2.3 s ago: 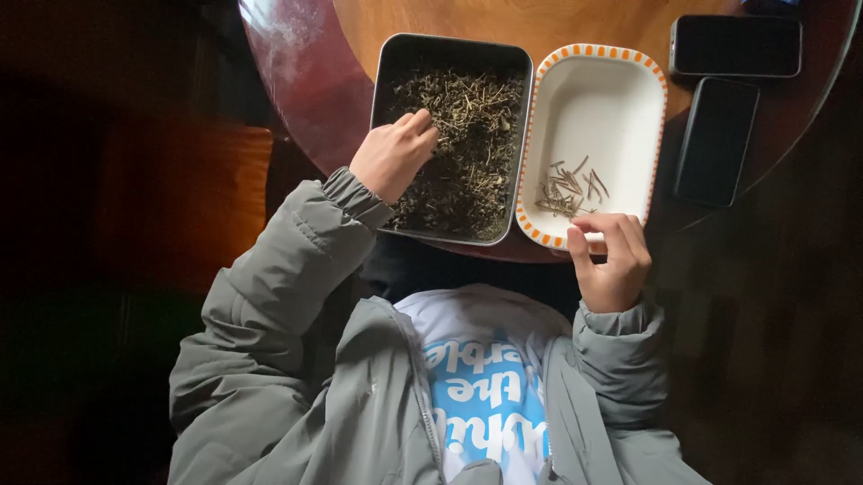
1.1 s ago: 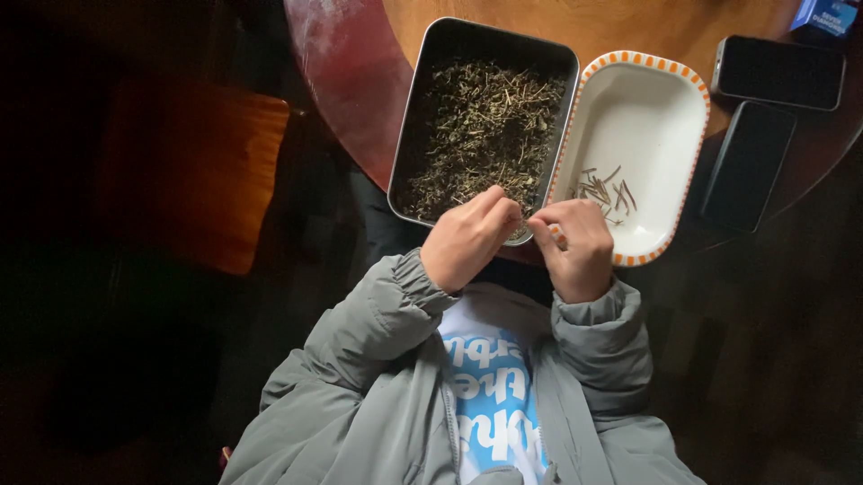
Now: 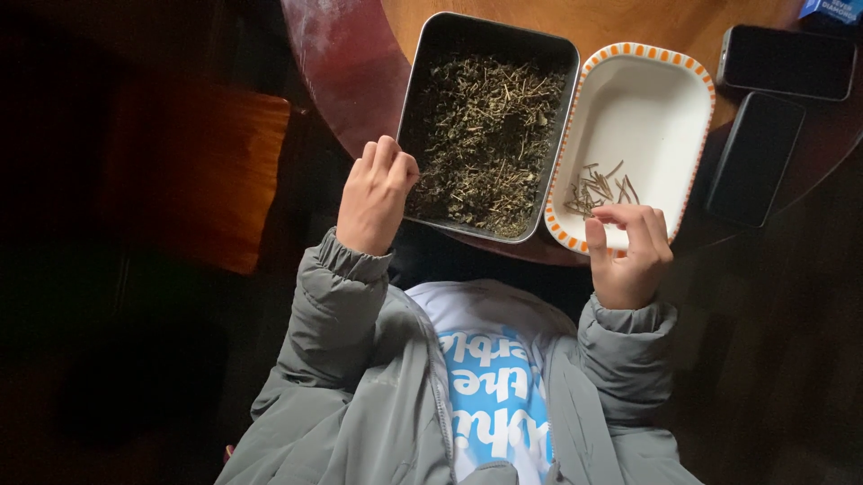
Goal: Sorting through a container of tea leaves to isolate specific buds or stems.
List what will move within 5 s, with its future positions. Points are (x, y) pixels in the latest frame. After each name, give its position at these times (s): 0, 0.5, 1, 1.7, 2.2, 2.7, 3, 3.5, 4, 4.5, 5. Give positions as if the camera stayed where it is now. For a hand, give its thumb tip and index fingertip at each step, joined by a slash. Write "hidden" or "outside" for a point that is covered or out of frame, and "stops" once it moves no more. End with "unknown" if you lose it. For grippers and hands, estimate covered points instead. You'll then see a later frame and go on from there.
left hand: (412, 170)/(406, 177) (451, 178)/(440, 182) (492, 209)/(486, 211) (457, 188)/(456, 190) (454, 180)/(450, 186) (455, 177)/(452, 184) (452, 178)/(451, 183) (507, 209)/(502, 218) (494, 180)/(483, 176) (496, 171)/(483, 164) (496, 173)/(485, 165)
right hand: (584, 217)/(595, 212) (566, 220)/(577, 212) (506, 214)/(511, 211) (523, 218)/(530, 215) (522, 220)/(528, 215) (520, 220)/(527, 215) (523, 221)/(529, 216) (527, 219)/(536, 210) (576, 209)/(581, 210) (607, 207)/(614, 207) (588, 211)/(596, 211)

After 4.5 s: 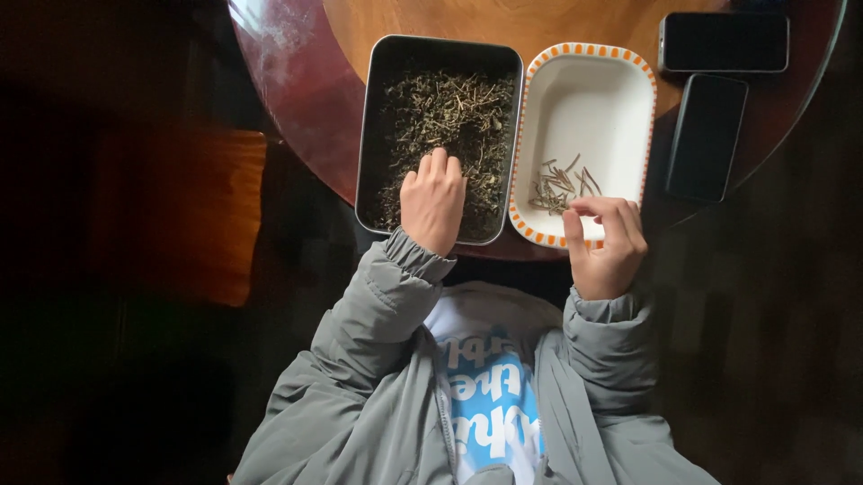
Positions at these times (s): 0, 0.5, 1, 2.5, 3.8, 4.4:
left hand: (463, 182)/(450, 177) (464, 184)/(451, 178) (448, 195)/(446, 197) (460, 207)/(454, 196) (486, 206)/(486, 206) (492, 211)/(487, 216)
right hand: (564, 205)/(572, 205) (546, 211)/(555, 210) (523, 217)/(532, 212) (542, 213)/(550, 205) (520, 222)/(525, 213) (535, 222)/(539, 218)

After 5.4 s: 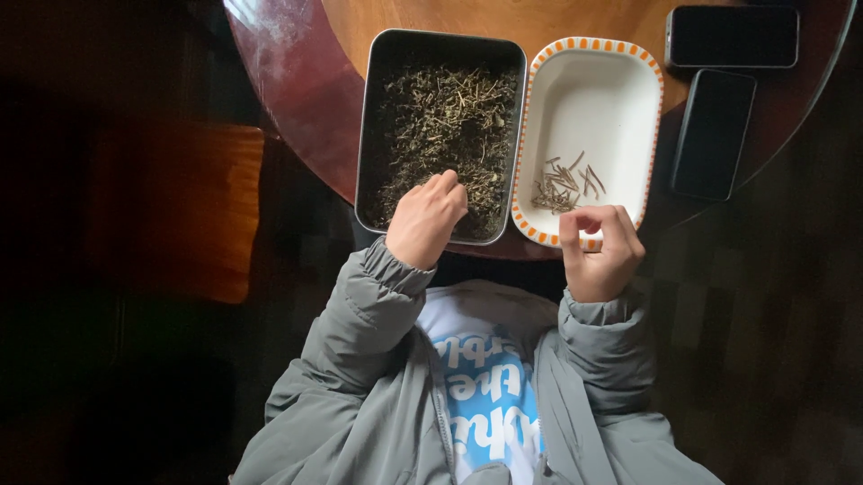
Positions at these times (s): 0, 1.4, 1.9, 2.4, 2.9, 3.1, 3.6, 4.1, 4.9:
thin tea stem: hidden (500, 217) (508, 217) (510, 214) (538, 216) hidden hidden hidden hidden
left hand: (464, 215)/(456, 206) (498, 219)/(499, 221) (503, 220)/(503, 222) (493, 213)/(494, 213) (496, 214)/(501, 215) (503, 222)/(506, 223) (492, 215)/(494, 216) (426, 207)/(399, 159) (458, 169)/(457, 157)
right hand: (562, 208)/(571, 219) (502, 216)/(500, 217) (511, 215)/(510, 218) (522, 212)/(522, 214) (535, 213)/(541, 211) (512, 218)/(511, 220) (527, 219)/(529, 222) (569, 203)/(575, 201) (559, 203)/(565, 203)

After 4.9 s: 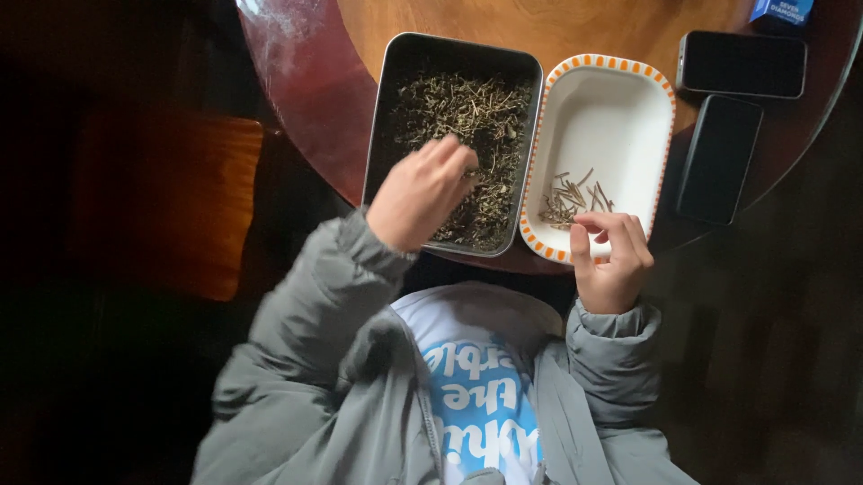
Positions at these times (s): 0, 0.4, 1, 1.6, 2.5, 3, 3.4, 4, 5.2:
left hand: (471, 179)/(471, 167) (462, 95)/(469, 92) (464, 102)/(479, 99) (454, 83)/(463, 89) (502, 212)/(500, 209) (527, 257)/(531, 251) (514, 251)/(511, 247) (418, 206)/(451, 184) (428, 137)/(427, 134)
right hand: (573, 220)/(578, 220) (575, 223)/(576, 225) (573, 223)/(574, 224) (570, 223)/(571, 225) (552, 234)/(560, 229) (516, 246)/(523, 250) (536, 239)/(543, 244) (578, 223)/(586, 222) (576, 225)/(576, 229)

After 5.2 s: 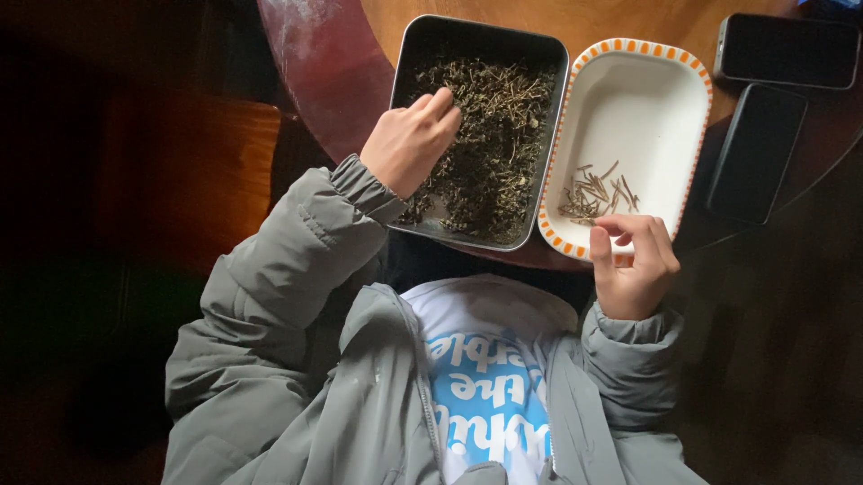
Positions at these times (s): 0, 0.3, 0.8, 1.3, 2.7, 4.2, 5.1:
left hand: (445, 126)/(445, 123) (442, 126)/(446, 129) (441, 127)/(444, 133) (442, 129)/(442, 129) (560, 239)/(551, 246) (412, 193)/(412, 197) (487, 226)/(489, 191)
right hand: (598, 223)/(598, 227) (594, 226)/(596, 228) (583, 227)/(592, 225) (584, 228)/(592, 227) (565, 241)/(565, 238) (590, 229)/(598, 226) (585, 230)/(594, 229)

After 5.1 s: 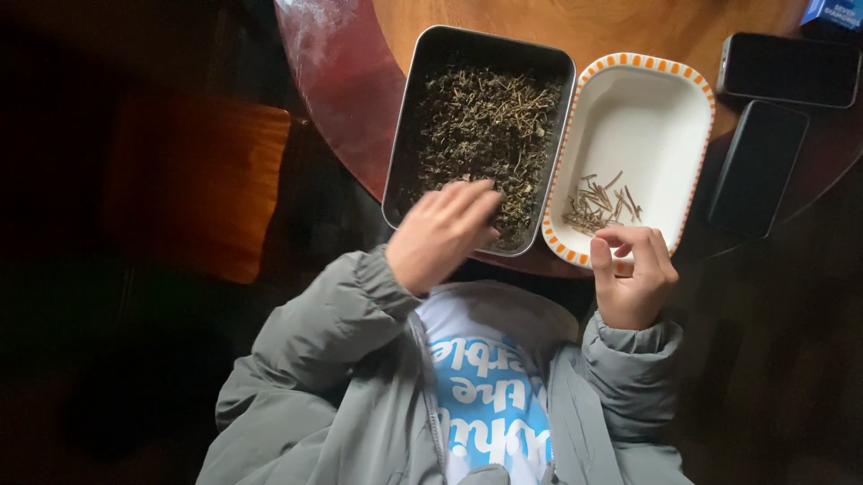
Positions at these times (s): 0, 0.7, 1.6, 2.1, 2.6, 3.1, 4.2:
left hand: (494, 228)/(497, 194) (427, 177)/(425, 165) (443, 174)/(442, 178) (439, 175)/(441, 178) (560, 245)/(557, 243) (563, 242)/(552, 244) (423, 127)/(423, 135)
right hand: (591, 234)/(599, 234) (587, 234)/(598, 234) (582, 233)/(593, 233) (581, 234)/(592, 233) (565, 239)/(567, 235) (562, 241)/(569, 240) (595, 234)/(604, 236)

